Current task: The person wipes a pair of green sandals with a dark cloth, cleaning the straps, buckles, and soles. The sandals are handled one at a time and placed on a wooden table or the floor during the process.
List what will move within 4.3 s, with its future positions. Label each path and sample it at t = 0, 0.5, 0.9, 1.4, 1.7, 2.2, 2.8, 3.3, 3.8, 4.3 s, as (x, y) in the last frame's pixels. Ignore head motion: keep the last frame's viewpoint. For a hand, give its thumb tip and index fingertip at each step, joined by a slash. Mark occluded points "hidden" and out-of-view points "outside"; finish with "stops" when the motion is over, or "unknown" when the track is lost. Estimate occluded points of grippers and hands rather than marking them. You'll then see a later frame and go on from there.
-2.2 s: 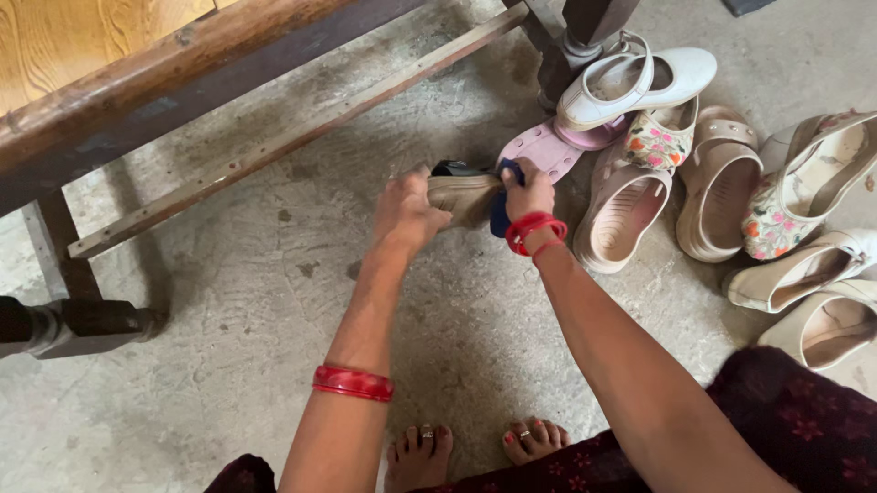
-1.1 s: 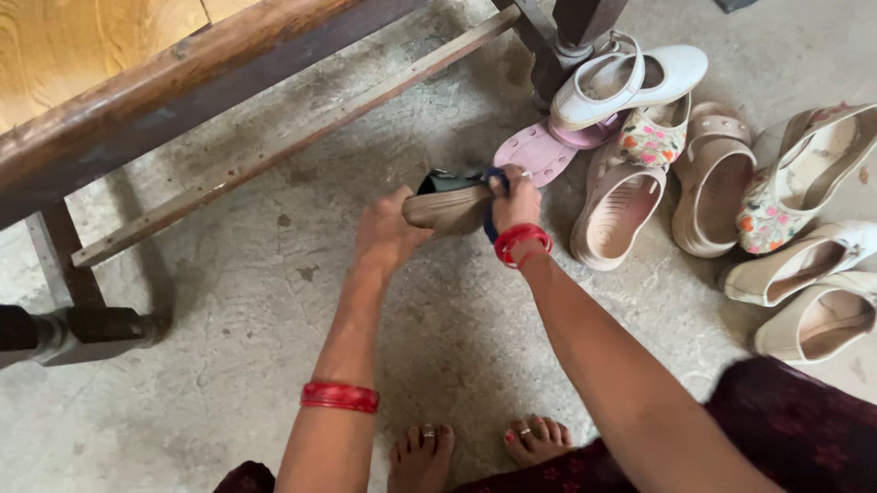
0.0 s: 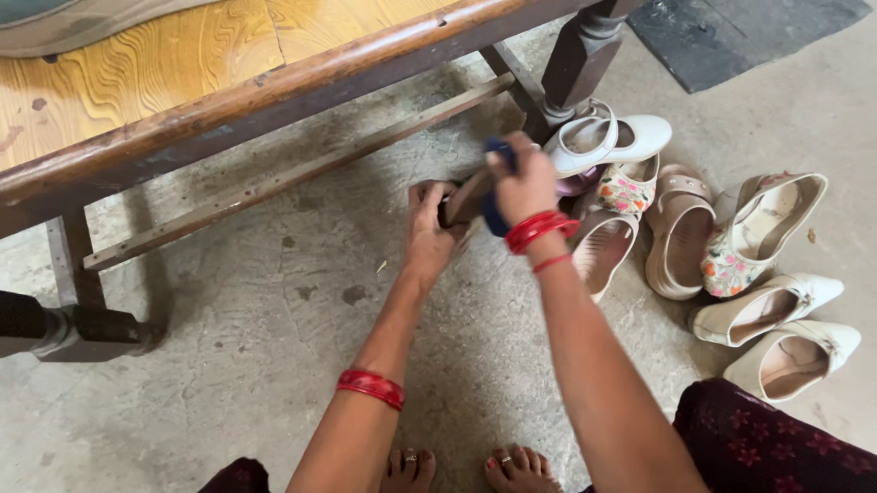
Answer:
green buckled sandal: (465, 201) (443, 216) (441, 224) (425, 232) (432, 244) (431, 249) (427, 248) (420, 248) (442, 247) (437, 244)
dark blue cloth: (497, 185) (466, 207) (468, 239) (451, 237) (471, 217) (413, 216) (412, 233) (434, 230) (480, 241) (471, 236)
left hand: (460, 224)/(453, 192) (447, 238)/(462, 215) (447, 245)/(432, 220) (436, 230)/(432, 223) (401, 203)/(391, 212) (385, 211)/(400, 222) (375, 212)/(397, 231) (371, 209)/(386, 223) (386, 213)/(373, 238) (394, 198)/(386, 220)
right hand: (493, 157)/(499, 147) (466, 182)/(476, 172) (472, 205)/(472, 205) (454, 211)/(462, 201) (484, 190)/(487, 186) (415, 221)/(421, 210) (409, 240)/(418, 218) (427, 226)/(438, 222) (474, 227)/(482, 225) (466, 229)/(476, 219)

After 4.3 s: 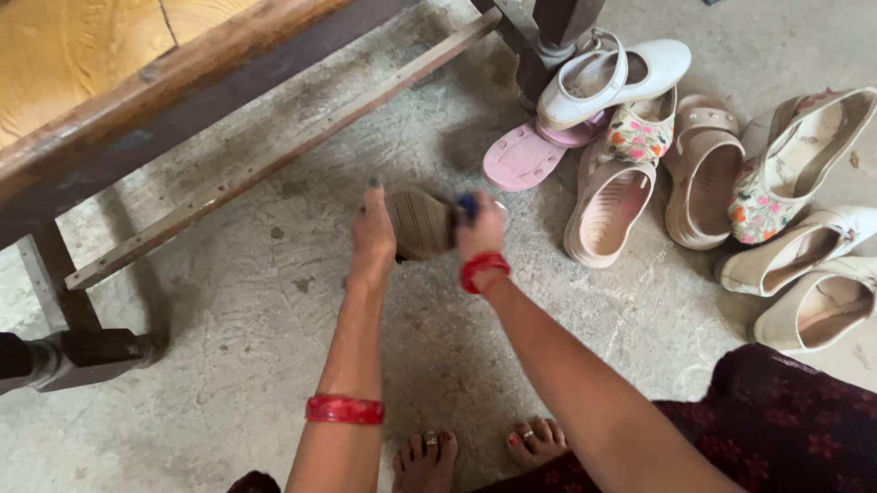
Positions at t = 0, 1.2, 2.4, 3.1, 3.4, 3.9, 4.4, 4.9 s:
green buckled sandal: (430, 225) (418, 215) (409, 218) (430, 214) (440, 221) (451, 221) (445, 224) (453, 208)
dark blue cloth: (467, 210) (441, 203) (426, 198) (450, 207) (468, 207) (486, 225) (480, 226) (511, 214)
left hand: (375, 180)/(372, 203) (385, 174)/(392, 185) (385, 168)/(380, 190) (403, 168)/(414, 199) (400, 175)/(399, 191) (400, 170)/(391, 192) (403, 177)/(398, 194) (416, 224)/(401, 218)
right hand: (462, 203)/(471, 189) (448, 216)/(438, 189) (428, 204)/(422, 179) (460, 229)/(455, 187) (468, 203)/(467, 185) (486, 217)/(481, 192) (484, 232)/(477, 198) (515, 211)/(512, 190)

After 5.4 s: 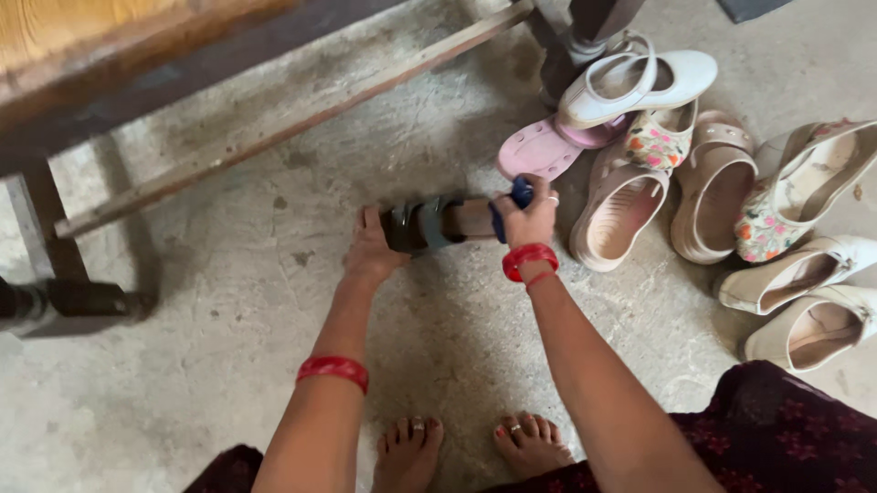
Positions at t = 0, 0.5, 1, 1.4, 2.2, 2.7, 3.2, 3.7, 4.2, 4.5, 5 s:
green buckled sandal: (438, 223) (439, 221) (426, 192) (447, 204) (449, 200) (453, 199) (457, 205) stops
dark blue cloth: (514, 201) (476, 230) (444, 224) (457, 244) (449, 220) (457, 226) (465, 231) (487, 241) (497, 252) (466, 234) (488, 258)
left hand: (400, 261)/(373, 219) (371, 259)/(373, 212) (425, 203)/(396, 183) (449, 233)/(433, 204) (442, 239)/(419, 189) (435, 247)/(412, 183) (416, 232)/(413, 184) (416, 231)/(415, 183) (423, 231)/(416, 183) stops
right hand: (498, 197)/(521, 176) (482, 224)/(482, 198) (453, 246)/(451, 207) (468, 251)/(455, 218) (442, 222)/(432, 178) (461, 219)/(442, 195) (474, 239)/(450, 210) (493, 255)/(466, 227) (508, 261)/(471, 243) (477, 252)/(463, 224) (514, 269)/(473, 251)

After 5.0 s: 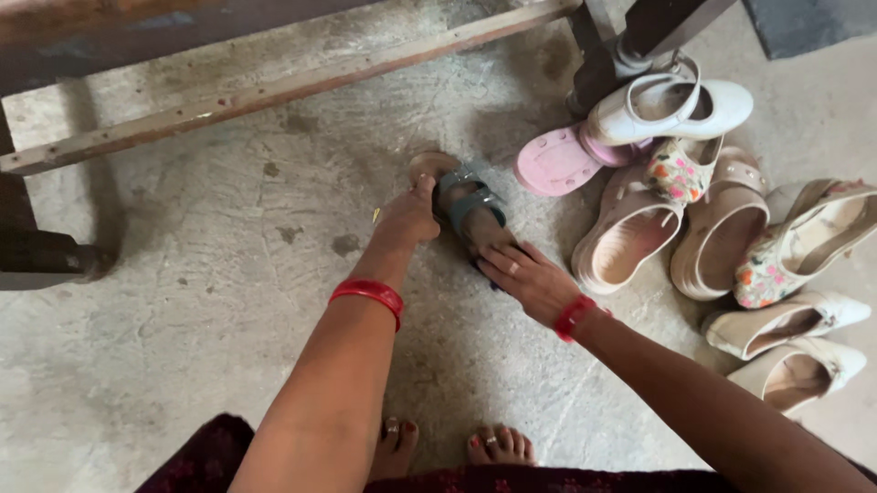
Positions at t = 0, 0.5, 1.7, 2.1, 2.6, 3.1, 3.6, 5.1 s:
dark blue cloth: (496, 270) (507, 273) hidden hidden hidden hidden (471, 231) (480, 224)
left hand: (432, 225)/(427, 174) (429, 231)/(428, 178) (430, 231)/(430, 186) (432, 232)/(433, 187) (434, 233)/(433, 184) (437, 232)/(432, 178) (436, 234)/(434, 185) (453, 183)/(435, 155)
right hand: (521, 285)/(482, 261) (522, 280)/(486, 257) (479, 218)/(478, 203) (477, 227)/(470, 208) (475, 228)/(473, 216) (479, 227)/(478, 210) (476, 239)/(472, 216) (468, 232)/(479, 205)

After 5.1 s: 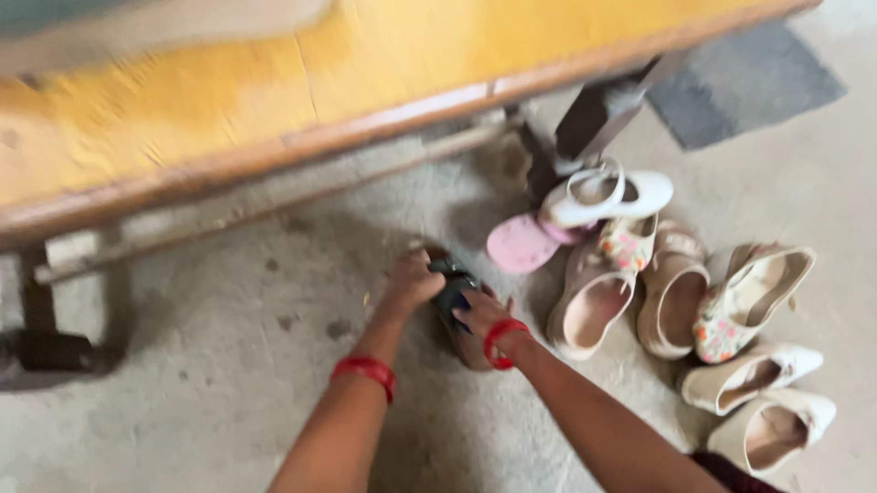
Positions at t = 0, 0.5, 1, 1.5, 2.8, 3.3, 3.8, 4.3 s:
green buckled sandal: (456, 301) (523, 154) outside hidden hidden hidden hidden hidden
dark blue cloth: (463, 307) (618, 31) outside hidden hidden hidden hidden hidden
left hand: (438, 274)/(423, 253) (507, 95)/(514, 100) outside unknown
right hand: (453, 313)/(461, 291) (593, 176)/(576, 135) unknown

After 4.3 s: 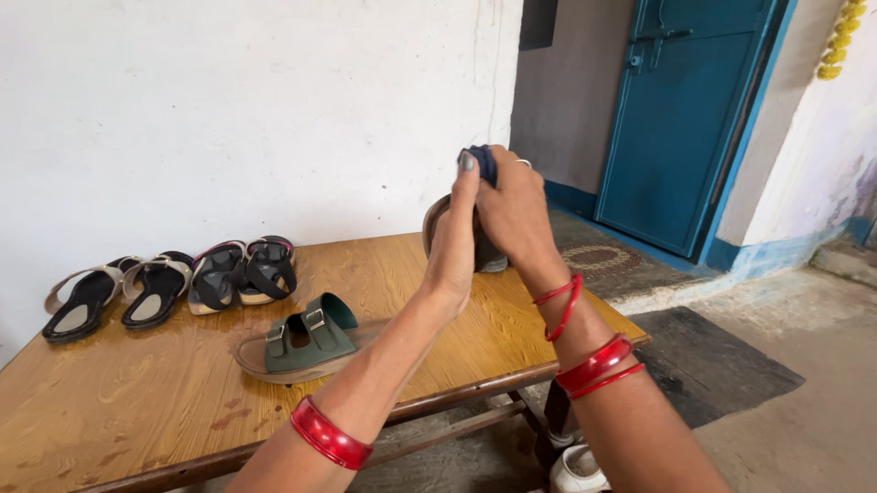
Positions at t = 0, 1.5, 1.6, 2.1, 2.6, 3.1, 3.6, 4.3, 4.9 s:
green buckled sandal: (459, 226) (510, 180) (488, 173) (464, 153) (450, 163) (460, 159) (456, 157) (460, 160) (452, 159)
dark blue cloth: (478, 163) (573, 177) (569, 172) (566, 161) (559, 166) (543, 158) (524, 171) (527, 165) (512, 149)
left hand: (464, 170)/(491, 187) (486, 141)/(521, 170) (495, 145)/(532, 173) (491, 163)/(505, 159) (504, 184)/(492, 163) (515, 200)/(495, 184) (512, 194)/(488, 181) (514, 202)/(481, 181) (502, 199)/(480, 189)
right hand: (474, 176)/(477, 159) (563, 172)/(555, 155) (562, 162)/(554, 147) (559, 192)/(535, 149) (556, 179)/(546, 147) (530, 173)/(519, 157) (517, 166)/(512, 161) (523, 160)/(515, 151) (491, 161)/(494, 147)

